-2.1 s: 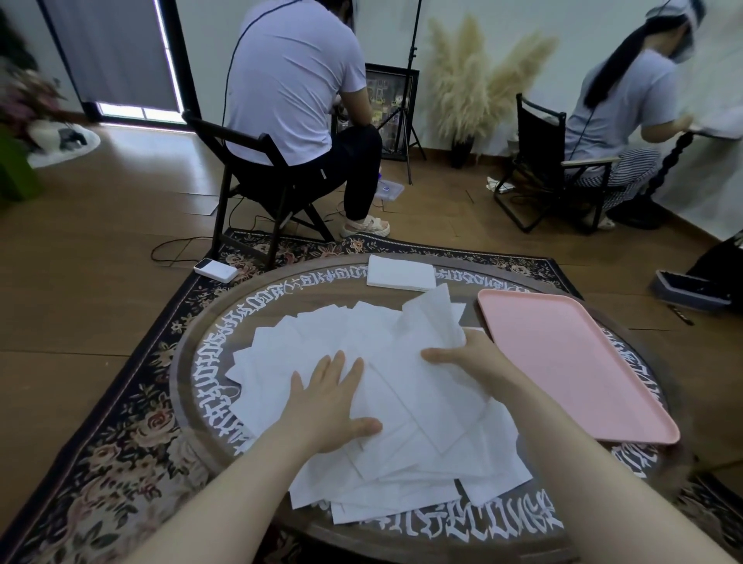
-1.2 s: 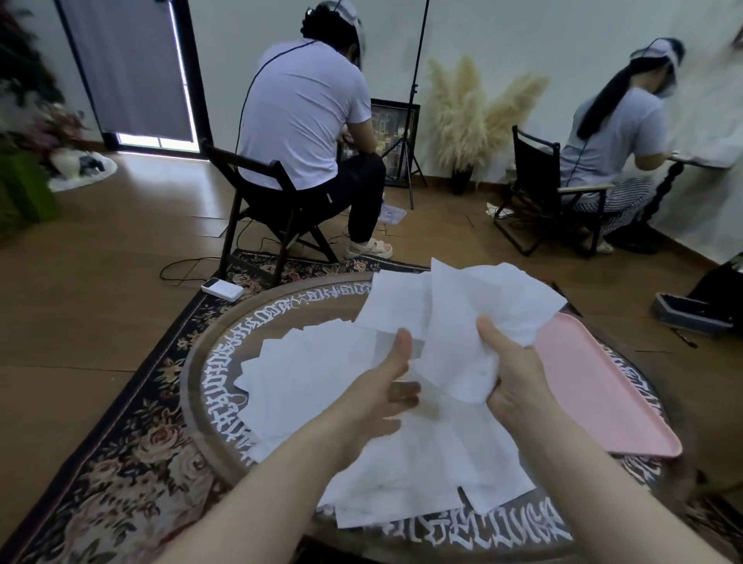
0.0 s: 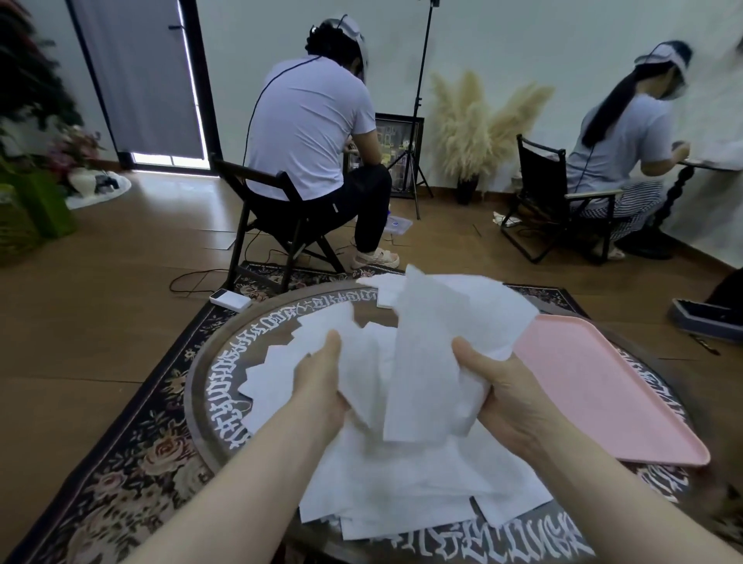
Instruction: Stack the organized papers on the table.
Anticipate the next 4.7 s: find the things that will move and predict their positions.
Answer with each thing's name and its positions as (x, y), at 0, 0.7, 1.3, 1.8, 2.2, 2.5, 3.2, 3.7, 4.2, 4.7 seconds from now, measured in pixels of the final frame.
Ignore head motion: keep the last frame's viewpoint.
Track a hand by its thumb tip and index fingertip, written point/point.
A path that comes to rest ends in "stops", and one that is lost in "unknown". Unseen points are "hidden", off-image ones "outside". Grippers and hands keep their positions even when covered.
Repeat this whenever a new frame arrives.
bunch of white paper sheets: (427, 349) (406, 387) (418, 372) (419, 400) (425, 395) (438, 373) (423, 384) (429, 391) (392, 364) (408, 351)
left hand: (337, 332)/(344, 343) (328, 314)/(325, 322) (291, 310)/(278, 311) (393, 312)/(420, 340) (379, 331)/(405, 342) (382, 342)/(404, 350) (344, 309)/(369, 327) (370, 315)/(416, 340) (370, 337)/(374, 338) (361, 319)/(361, 320)
right hand: (452, 344)/(440, 324) (432, 416)/(420, 384) (451, 391)/(444, 353) (433, 401)/(419, 371) (437, 398)/(419, 366) (453, 373)/(435, 346) (447, 390)/(432, 367) (437, 390)/(426, 370) (396, 402)/(401, 333) (496, 310)/(498, 315)

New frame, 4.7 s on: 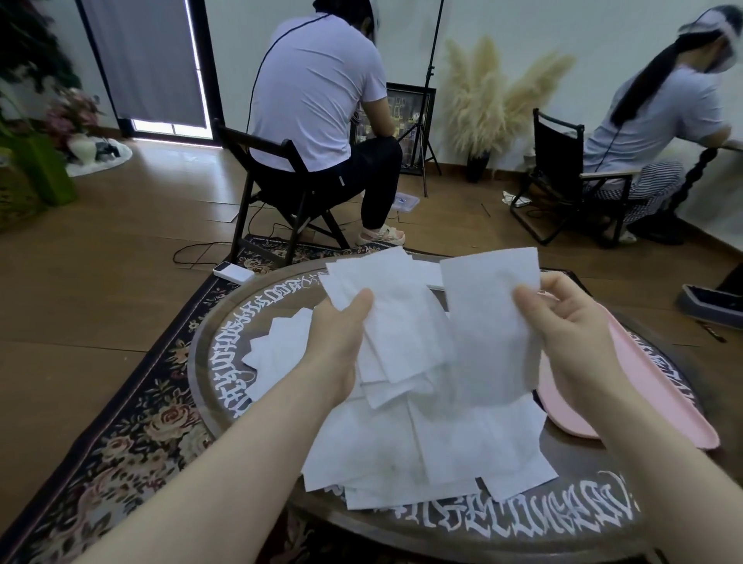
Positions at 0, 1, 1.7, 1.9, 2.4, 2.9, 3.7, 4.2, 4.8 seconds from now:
bunch of white paper sheets: (418, 326) (458, 322) (448, 324) (445, 327) (440, 333) (448, 341) (424, 344) (408, 338) (447, 334)
left hand: (369, 292)/(369, 293) (420, 310)/(408, 262) (417, 298)/(422, 295) (410, 299)/(412, 289) (408, 298)/(413, 296) (400, 314)/(419, 288) (431, 299)/(426, 316) (357, 282)/(359, 289) (412, 284)/(418, 296)
right hand: (514, 285)/(516, 290) (473, 310)/(482, 276) (474, 314)/(468, 292) (476, 314)/(467, 289) (476, 324)/(463, 309) (468, 325)/(469, 316) (436, 353)/(410, 342) (454, 344)/(443, 352) (477, 304)/(466, 291)

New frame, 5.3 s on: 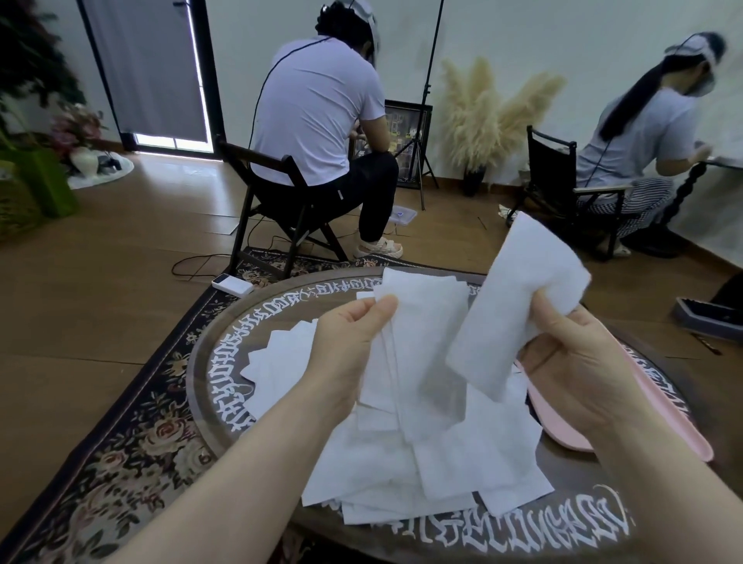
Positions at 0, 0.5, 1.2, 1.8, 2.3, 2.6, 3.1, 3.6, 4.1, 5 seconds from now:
bunch of white paper sheets: (439, 343) (446, 370) (447, 374) (453, 378) (444, 374) (438, 365) (445, 363) (452, 377) (452, 375) (435, 399)
left hand: (399, 300)/(408, 308) (412, 308)/(429, 314) (399, 312)/(415, 320) (426, 323)/(429, 319) (419, 321)/(426, 318) (404, 314)/(408, 312) (402, 312)/(411, 310) (414, 316)/(429, 318) (408, 317)/(425, 320) (440, 348)/(454, 350)
right hand: (532, 295)/(505, 279) (464, 339)/(453, 326) (462, 345)/(451, 330) (465, 338)/(452, 327) (470, 328)/(469, 315) (475, 328)/(475, 314) (481, 325)/(474, 329) (470, 337)/(459, 340) (474, 332)/(461, 334) (444, 359)/(452, 338)

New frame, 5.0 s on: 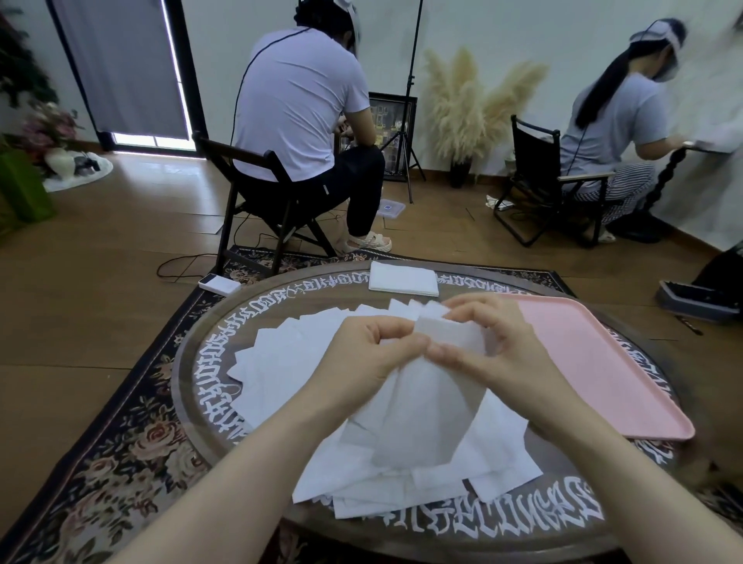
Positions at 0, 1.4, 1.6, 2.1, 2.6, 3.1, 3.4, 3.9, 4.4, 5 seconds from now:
bunch of white paper sheets: (420, 390) (440, 317) (419, 371) (423, 374) (437, 367) (437, 368) (438, 368) (427, 382) (434, 359) (438, 354)
left hand: (424, 339)/(438, 340) (319, 279)/(344, 252) (393, 321)/(411, 308) (385, 307)/(400, 311) (396, 304)/(416, 306) (393, 305)/(418, 304) (414, 319)/(424, 307) (418, 337)/(431, 327) (398, 304)/(410, 282) (389, 293)/(403, 277)
right hand: (427, 350)/(436, 328) (505, 291)/(505, 283) (432, 342)/(426, 327) (434, 363)/(426, 344) (449, 334)/(437, 326) (446, 333)/(434, 327) (442, 335)/(432, 324) (436, 346)/(450, 331) (441, 338)/(433, 316) (456, 330)/(446, 312)

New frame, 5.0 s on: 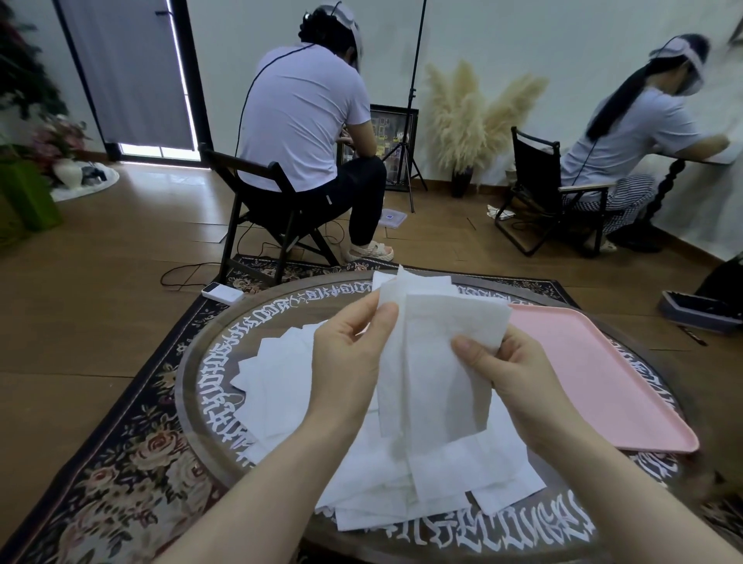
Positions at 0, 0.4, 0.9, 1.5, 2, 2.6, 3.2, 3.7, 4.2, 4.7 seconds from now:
bunch of white paper sheets: (441, 365) (440, 353) (435, 382) (439, 380) (422, 375) (444, 353) (448, 377) (449, 378) (443, 378) (408, 368)
left hand: (393, 305)/(406, 289) (382, 304)/(406, 315) (392, 310)/(416, 322) (400, 315)/(421, 325) (422, 333)/(435, 338) (388, 306)/(393, 292) (407, 323)/(426, 323) (410, 329)/(432, 325) (416, 336)/(427, 325) (376, 332)/(383, 323)
right hand: (458, 341)/(449, 323) (470, 329)/(467, 319) (442, 346)/(431, 333) (445, 343)/(434, 332) (442, 333)/(464, 304) (466, 339)/(451, 320) (452, 345)/(442, 331) (451, 344)/(441, 332) (442, 346)/(437, 331) (401, 394)/(400, 369)

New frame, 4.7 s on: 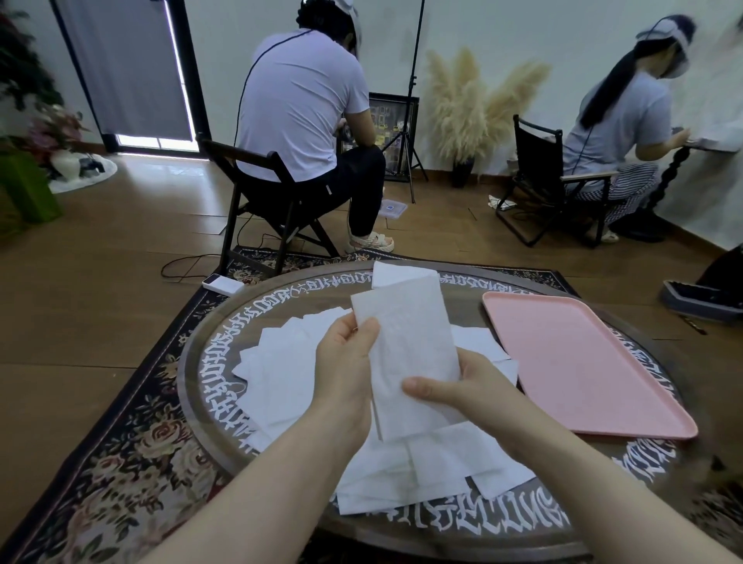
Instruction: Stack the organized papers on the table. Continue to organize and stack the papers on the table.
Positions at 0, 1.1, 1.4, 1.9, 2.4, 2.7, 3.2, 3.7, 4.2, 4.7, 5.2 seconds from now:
bunch of white paper sheets: (409, 356) (404, 359) (404, 321) (408, 262) (413, 279) stops
loose white paper sheet: hidden hidden hidden hidden hidden hidden hidden hidden (427, 340) (408, 327) (405, 315)
left hand: (377, 321)/(384, 311) (367, 361)/(362, 360) (372, 321)/(367, 323) (376, 260)/(376, 254) (381, 273)/(379, 268) (381, 271)/(377, 266) (385, 268)/(377, 266) (384, 290)/(384, 274) (394, 353)/(399, 326) (389, 358)/(396, 324) (395, 367)/(406, 331)
right hand: (401, 381)/(401, 357) (439, 368)/(434, 359) (435, 322)/(440, 326) (436, 269)/(438, 263) (443, 277)/(446, 271) (438, 283)/(444, 278) (439, 275)/(450, 271) (438, 294)/(443, 283) (420, 327)/(427, 316) (393, 318)/(404, 307) (406, 306)/(416, 320)

